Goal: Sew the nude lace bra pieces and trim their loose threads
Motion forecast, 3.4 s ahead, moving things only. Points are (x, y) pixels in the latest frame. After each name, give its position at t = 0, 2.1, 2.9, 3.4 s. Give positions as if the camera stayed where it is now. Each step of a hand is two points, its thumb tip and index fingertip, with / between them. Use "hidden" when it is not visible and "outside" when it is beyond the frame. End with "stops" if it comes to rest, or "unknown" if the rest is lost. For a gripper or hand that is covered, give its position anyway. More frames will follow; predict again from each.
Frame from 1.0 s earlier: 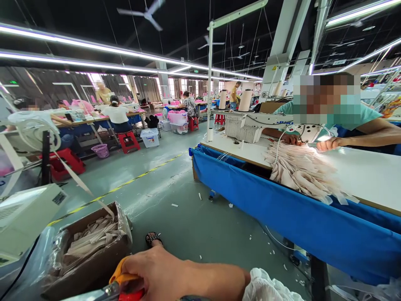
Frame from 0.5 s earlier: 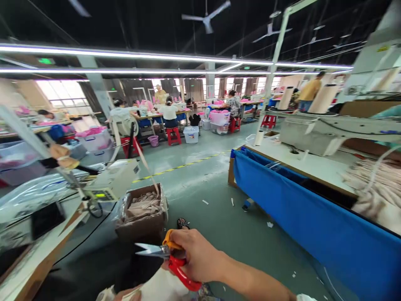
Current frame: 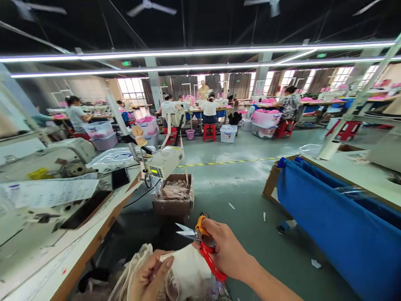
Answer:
nude lace bra piece: (187, 273) (193, 271) (182, 264) (178, 266)
right hand: (200, 246)/(209, 242) (195, 249)/(200, 246) (190, 240)/(191, 241) (185, 245)/(191, 248)

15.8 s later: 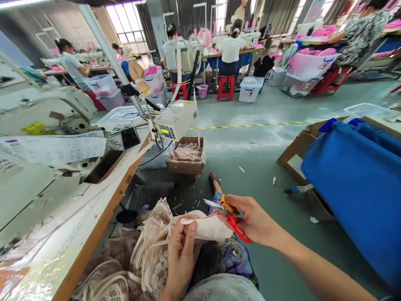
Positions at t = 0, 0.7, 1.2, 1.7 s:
red and yellow handled scissors: (227, 212) (209, 218) (210, 213) (199, 212)
nude lace bra piece: (208, 228) (197, 234) (196, 227) (185, 231)
left hand: (197, 222)/(200, 220) (203, 221)/(215, 217) (191, 220)/(196, 222) (174, 221)/(180, 224)
right hand: (220, 214)/(232, 219) (212, 216)/(216, 218) (201, 216)/(201, 214) (192, 214)/(200, 217)

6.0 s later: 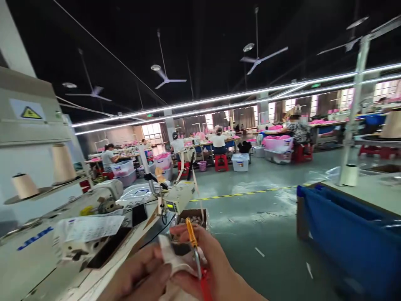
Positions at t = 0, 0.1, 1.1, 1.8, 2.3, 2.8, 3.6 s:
red and yellow handled scissors: (197, 258) (206, 257) (237, 232) (224, 232) (226, 250) (230, 258) (232, 265)
nude lace bra piece: (177, 269) (195, 256) (226, 271) (222, 282) (219, 293) (221, 293) outside
right hand: (178, 280)/(180, 246) (198, 264)/(199, 252) (241, 231)/(246, 236) (213, 239)/(223, 243) (217, 262)/(226, 262) (218, 267)/(228, 269) (221, 272)/(227, 272)

